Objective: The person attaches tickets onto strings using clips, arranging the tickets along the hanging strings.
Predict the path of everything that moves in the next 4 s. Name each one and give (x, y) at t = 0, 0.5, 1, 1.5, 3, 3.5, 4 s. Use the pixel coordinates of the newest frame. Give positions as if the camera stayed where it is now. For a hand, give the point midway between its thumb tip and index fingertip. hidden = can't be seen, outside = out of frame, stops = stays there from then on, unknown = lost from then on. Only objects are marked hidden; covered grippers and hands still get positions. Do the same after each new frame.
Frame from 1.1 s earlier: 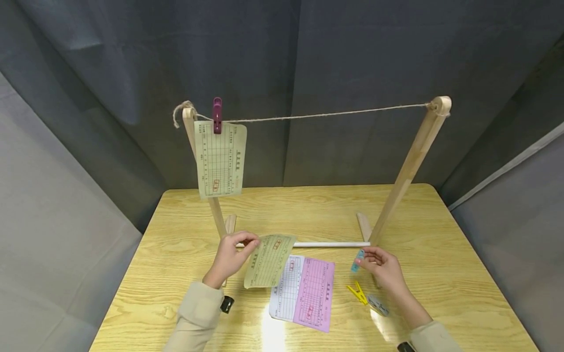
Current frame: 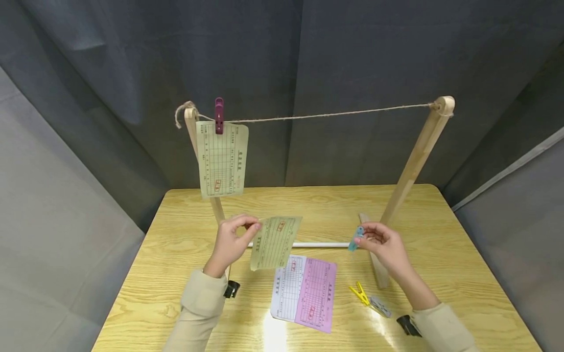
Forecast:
pale yellow paper ticket: (275, 242) (279, 234) (280, 225) (278, 215) (274, 178) (270, 171) (267, 170)
light blue clothespin: (356, 239) (357, 227) (361, 215) (361, 202) (341, 167) (332, 153) (321, 129)
left hand: (269, 224) (271, 216) (271, 208) (266, 200) (256, 162) (253, 152) (251, 147)
right hand: (363, 232) (365, 221) (369, 211) (369, 198) (350, 163) (342, 148) (329, 124)

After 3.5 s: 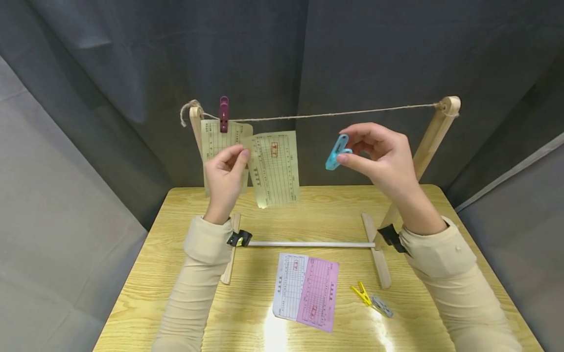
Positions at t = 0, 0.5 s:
light blue clothespin: (337, 153) (326, 129)
right hand: (347, 148) (334, 124)

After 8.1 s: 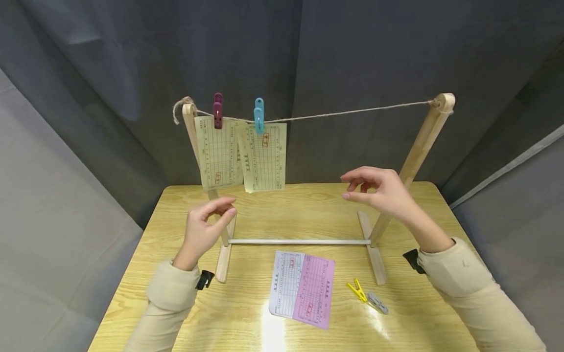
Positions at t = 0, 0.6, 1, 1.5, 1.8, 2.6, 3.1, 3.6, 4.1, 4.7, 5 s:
yellow clothespin: (358, 290) (358, 290) (358, 290) (358, 290) (358, 290) (358, 290) (358, 290) (358, 290) (356, 287) (356, 284) (353, 279)
left hand: (244, 206) (257, 220) (265, 224) (273, 231) (277, 233) (289, 246) (298, 251) (305, 254) (313, 255) (319, 257) (318, 258)
right hand: (349, 188) (356, 207) (364, 215) (365, 229) (361, 239) (362, 257) (362, 272) (361, 283) (358, 284) (357, 280) (356, 276)

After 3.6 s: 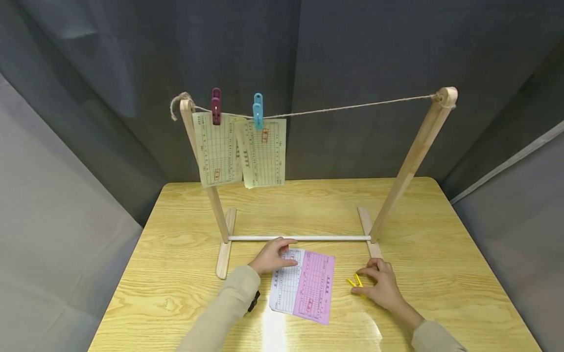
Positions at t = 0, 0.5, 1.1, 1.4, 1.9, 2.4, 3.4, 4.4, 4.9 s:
pink paper ticket: (314, 286) (314, 286) (314, 286) (314, 288) (313, 288) (313, 285) (315, 273) (317, 274) (318, 270)
yellow clothespin: (356, 284) (356, 283) (356, 280) (353, 275) (352, 270) (350, 265) (353, 250) (356, 250) (357, 252)
left hand: (305, 251) (313, 252) (319, 253) (318, 254) (316, 258) (311, 260) (312, 252) stops
right hand: (360, 279) (358, 280) (357, 276) (356, 272) (354, 267) (354, 264) (357, 250) (361, 246) (362, 243)

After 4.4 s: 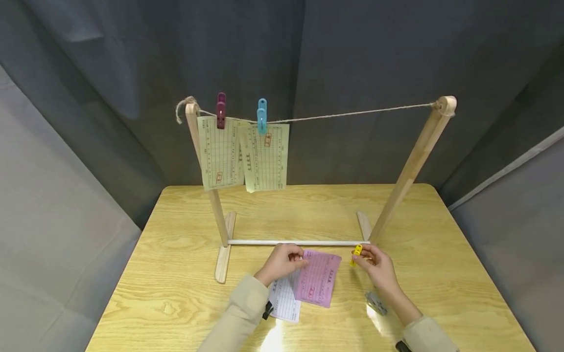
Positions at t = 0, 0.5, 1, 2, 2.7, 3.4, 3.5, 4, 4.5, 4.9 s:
pink paper ticket: (317, 278) (319, 273) (319, 262) (318, 245) (317, 230) (318, 225) (317, 225) (315, 212) (316, 197) (317, 185)
yellow clothespin: (356, 254) (358, 256) (361, 252) (365, 238) (369, 233) (371, 215) (373, 213) (376, 197) (376, 175) (375, 153)
left hand: (314, 260) (314, 258) (315, 255) (312, 238) (311, 224) (310, 216) (309, 215) (304, 203) (303, 186) (305, 172)
right hand: (360, 250) (361, 247) (366, 244) (369, 232) (373, 227) (375, 211) (376, 208) (380, 193) (379, 171) (379, 148)

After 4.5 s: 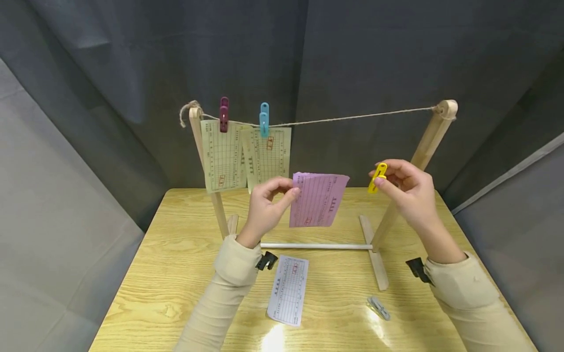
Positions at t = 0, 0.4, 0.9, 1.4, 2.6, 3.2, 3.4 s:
pink paper ticket: (317, 199) (319, 188) (319, 173) (320, 166) (317, 161) stops
yellow clothespin: (377, 178) (377, 156) (373, 130) (361, 107) (329, 102) (320, 108) (317, 113)
left hand: (305, 189) (307, 175) (307, 158) (307, 149) (305, 144) stops
right hand: (381, 174) (380, 151) (376, 125) (366, 102) (333, 93) (324, 96) (322, 101)

